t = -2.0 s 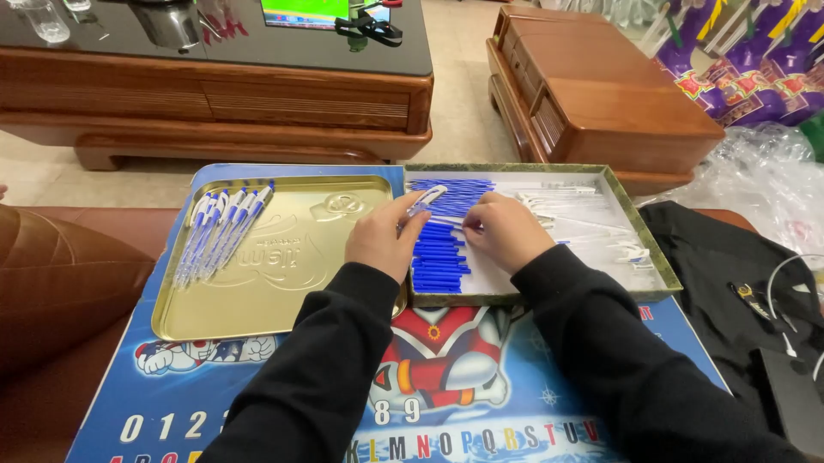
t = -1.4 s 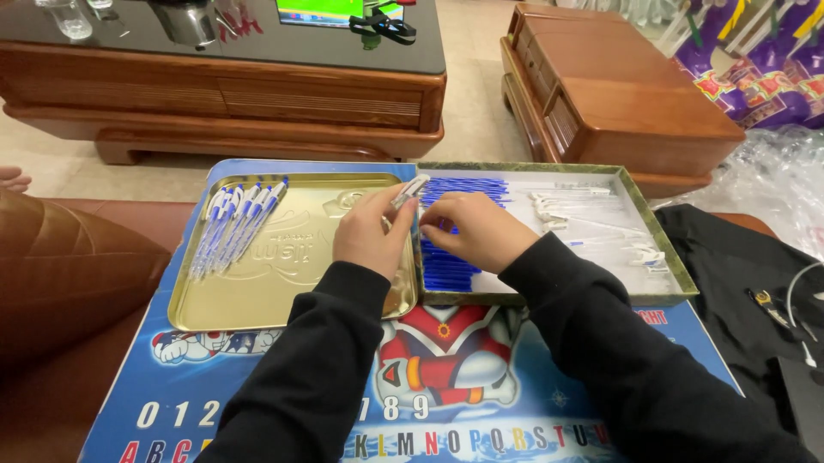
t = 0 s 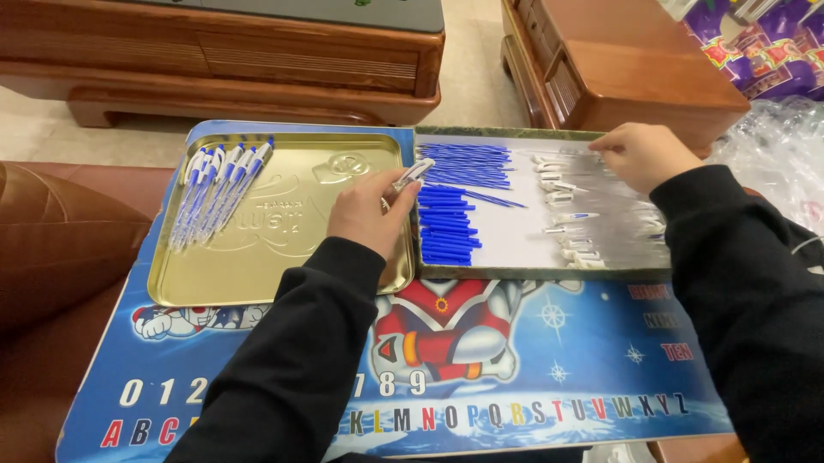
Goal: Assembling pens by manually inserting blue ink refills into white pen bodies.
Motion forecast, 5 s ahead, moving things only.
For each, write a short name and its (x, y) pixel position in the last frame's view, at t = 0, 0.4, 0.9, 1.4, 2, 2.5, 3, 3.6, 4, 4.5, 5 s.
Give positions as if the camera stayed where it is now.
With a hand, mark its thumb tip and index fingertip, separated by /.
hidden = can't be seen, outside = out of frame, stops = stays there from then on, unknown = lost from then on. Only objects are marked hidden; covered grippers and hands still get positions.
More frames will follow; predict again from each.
white and clear pen body: (407, 180) (408, 179) (406, 181) (411, 179) (419, 188) (424, 183) (413, 163) (448, 136) (409, 167) (415, 184) (416, 185)
left hand: (416, 187)/(409, 175) (416, 186)/(409, 177) (416, 186)/(409, 175) (419, 187)/(414, 166) (449, 184)/(435, 169) (450, 183)/(442, 167) (418, 174)/(410, 162) (455, 134)/(449, 139) (417, 171)/(409, 172) (421, 190)/(418, 188) (423, 191)/(418, 187)
right hand: (606, 148)/(593, 152) (583, 152)/(568, 156) (586, 154)/(579, 155) (583, 150)/(584, 149) (468, 163)/(470, 149) (455, 167)/(460, 157) (541, 127)/(539, 122) (312, 314)/(251, 293) (475, 180)/(476, 172) (487, 201)/(493, 202) (498, 203)/(509, 201)

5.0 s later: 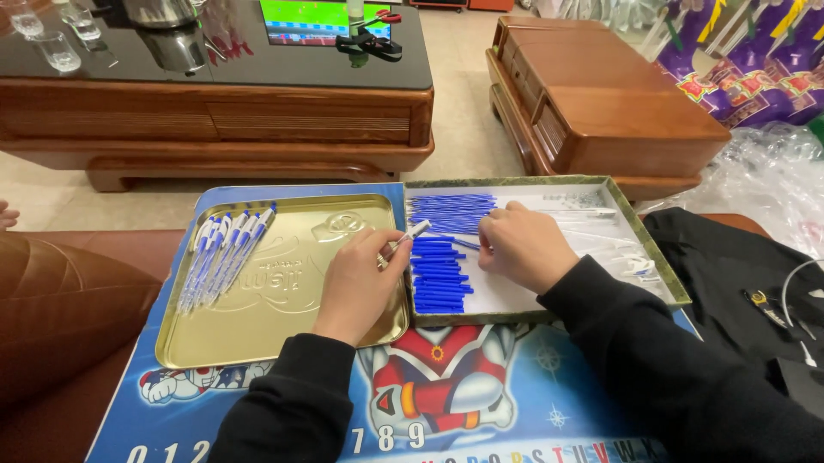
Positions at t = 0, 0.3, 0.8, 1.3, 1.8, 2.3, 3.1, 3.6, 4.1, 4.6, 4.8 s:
white and clear pen body: (403, 240) (398, 230) (412, 244) (415, 245) (416, 245) (418, 248) (419, 250) (416, 247) (408, 246) (405, 251) (404, 254)
thin blue ink refill: (467, 244) (470, 197) (481, 204) (471, 204) (487, 203) (511, 203) (472, 213) (410, 254) (401, 254) (397, 259) (396, 262)
left hand: (410, 245)/(405, 242) (403, 238)/(399, 231) (427, 250)/(415, 241) (442, 241)/(414, 261) (442, 241)/(413, 264) (444, 246)/(436, 250) (447, 243)/(445, 234) (444, 237)/(444, 229) (436, 237)/(436, 229) (431, 243)/(434, 232) (429, 245)/(433, 236)
right hand: (483, 250)/(493, 248) (489, 224)/(479, 216) (497, 176)/(488, 169) (494, 173)/(501, 164) (510, 175)/(546, 132) (485, 189)/(462, 207) (448, 215)/(451, 215) (500, 195)/(496, 200) (508, 207)/(508, 202) (454, 293)/(459, 284) (456, 292)/(459, 286)

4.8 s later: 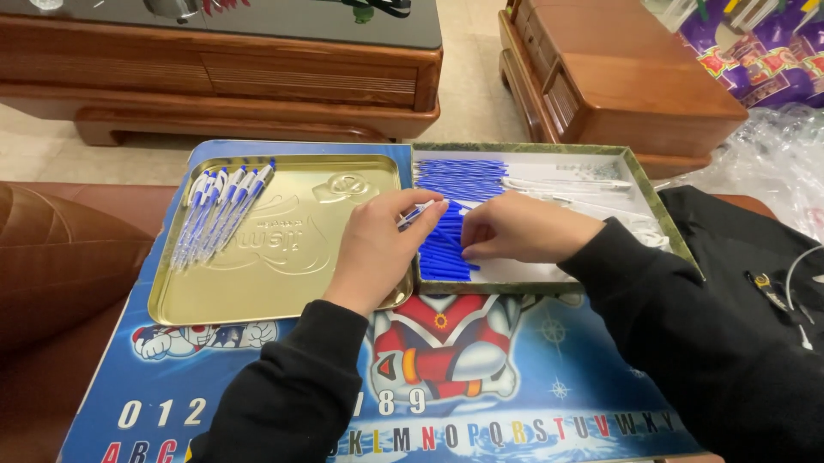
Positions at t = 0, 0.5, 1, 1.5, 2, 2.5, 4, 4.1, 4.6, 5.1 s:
white and clear pen body: (413, 215) (424, 218) (411, 210) (419, 216) (420, 215) (415, 216) (425, 208) (425, 209) (423, 196) (411, 184)
blue plastic pen plunger: hidden (455, 208) (473, 190) (470, 180) (464, 190) (454, 195) (449, 201) (448, 202) (441, 188) (427, 175)
left hand: (441, 206)/(444, 197) (456, 210)/(457, 200) (444, 197)/(446, 189) (452, 208)/(448, 198) (447, 207)/(446, 198) (445, 206)/(444, 196) (437, 212)/(438, 197) (437, 212)/(440, 196) (432, 201)/(430, 185) (419, 194)/(415, 175)
right hand: (465, 258)/(468, 252) (445, 221)/(443, 215) (468, 198)/(466, 187) (455, 191)/(456, 194) (485, 178)/(475, 172) (468, 187)/(463, 183) (467, 203)/(457, 196) (468, 202)/(456, 194) (465, 203)/(450, 172) (531, 141)/(517, 123)

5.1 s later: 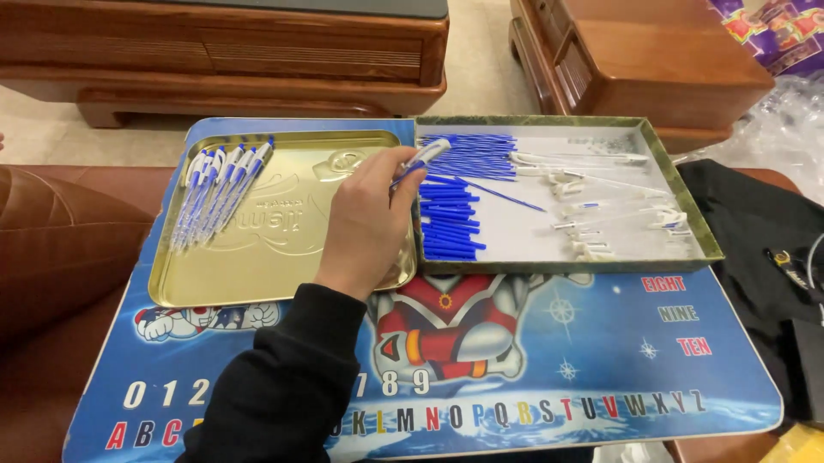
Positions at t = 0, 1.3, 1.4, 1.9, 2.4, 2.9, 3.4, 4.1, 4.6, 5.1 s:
white and clear pen body: (415, 162) (442, 173) (441, 174) (238, 147) (237, 154) hidden hidden hidden hidden hidden
blue plastic pen plunger: (431, 152) (458, 163) (456, 165) (250, 130) hidden hidden hidden hidden hidden hidden
white and clear pen body: hidden hidden hidden hidden hidden (600, 181) (612, 177) (479, 131) (467, 145) (465, 142)
left hand: (422, 173)/(418, 152) (439, 187)/(448, 157) (434, 187)/(448, 154) (240, 141)/(239, 181) (251, 138)/(237, 130) (341, 145)/(354, 142) (402, 152)/(416, 148) (468, 169)/(469, 167) (455, 174)/(459, 172) (453, 174)/(459, 152)
right hand: (544, 113)/(528, 93) (482, 185)/(470, 143) (479, 187)/(464, 149) (516, 173)/(505, 129) (563, 189)/(557, 186) (592, 177)/(587, 180) (626, 183)/(623, 183) (535, 130)/(530, 132) (600, 146)/(590, 154) (585, 121)/(584, 109)

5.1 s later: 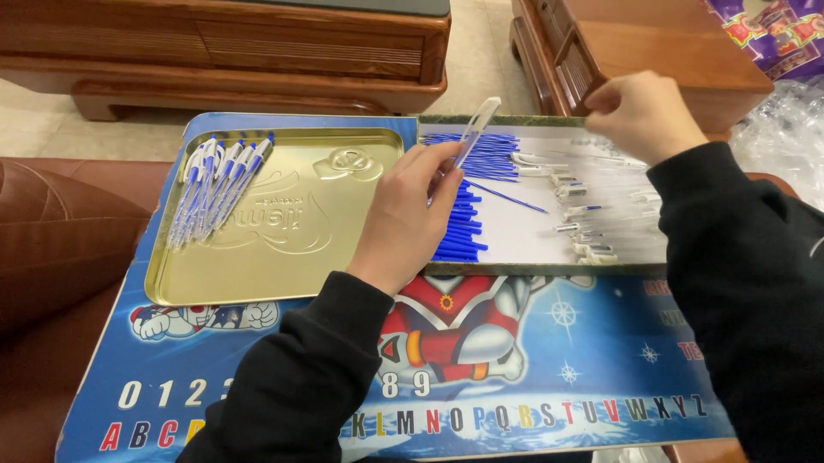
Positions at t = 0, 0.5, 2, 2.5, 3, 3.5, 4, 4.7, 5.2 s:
white and clear pen body: (469, 140) (483, 154) (431, 157) (437, 158) (426, 142) (389, 133) (390, 132) (449, 177) (454, 173)
thin blue ink refill: (507, 197) (507, 197) (486, 187) (487, 193) (471, 183) (471, 173) (498, 175) (536, 81) (565, 88)
left hand: (457, 172)/(462, 150) (451, 177)/(477, 147) (411, 178)/(431, 143) (421, 182)/(436, 150) (445, 158)/(440, 151) (415, 142)/(429, 158) (408, 125)/(420, 133) (465, 174)/(474, 171) (469, 172)/(474, 169)
right hand: (588, 122)/(587, 109) (534, 99)/(530, 101) (504, 189)/(508, 195) (496, 199)/(511, 205) (460, 192)/(469, 181) (493, 179)/(486, 191) (504, 176)/(498, 168) (491, 126)/(491, 125) (517, 125)/(517, 126)

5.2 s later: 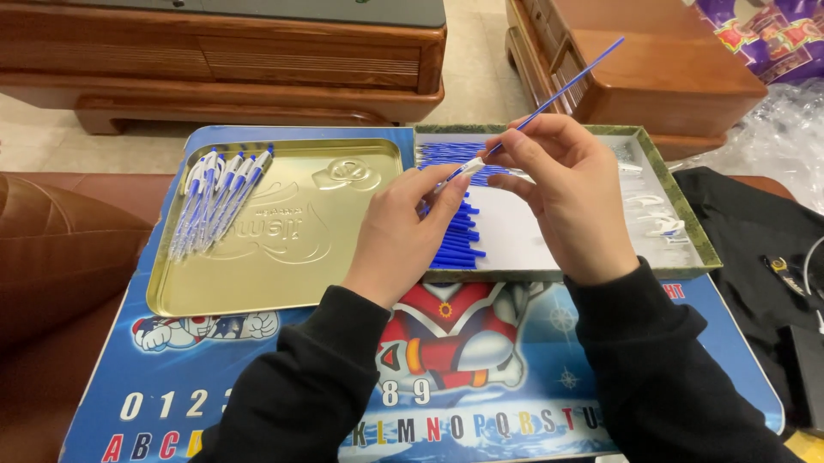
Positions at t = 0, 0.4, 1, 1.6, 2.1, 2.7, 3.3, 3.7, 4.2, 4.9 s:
white and clear pen body: (449, 181) (437, 178) (417, 172) (415, 167) (422, 166) (440, 193) (431, 192) (434, 189) (438, 187) (452, 187)
thin blue ink refill: (554, 98) (516, 121) (415, 176) (412, 171) (419, 176) (423, 186) (427, 195) hidden hidden (447, 190)
blue plastic pen plunger: hidden hidden (448, 193) (453, 178) (462, 168) (499, 152) (485, 160) (480, 157) (469, 168) (474, 178)
left hand: (463, 180)/(469, 177) (450, 176)/(457, 173) (432, 170)/(421, 174) (434, 172)/(421, 165) (450, 178)/(449, 184) (449, 180)/(467, 158) (459, 177)/(460, 187) (462, 172)/(465, 182) (467, 177)/(465, 180) (463, 203)/(460, 175)
right hand: (509, 134)/(509, 135) (471, 153)/(465, 165) (461, 202)/(457, 190) (464, 185)/(455, 177) (472, 165)/(461, 157) (514, 140)/(503, 113) (498, 151)/(498, 140) (492, 156)/(488, 136) (480, 167)/(472, 154) (490, 173)/(483, 168)

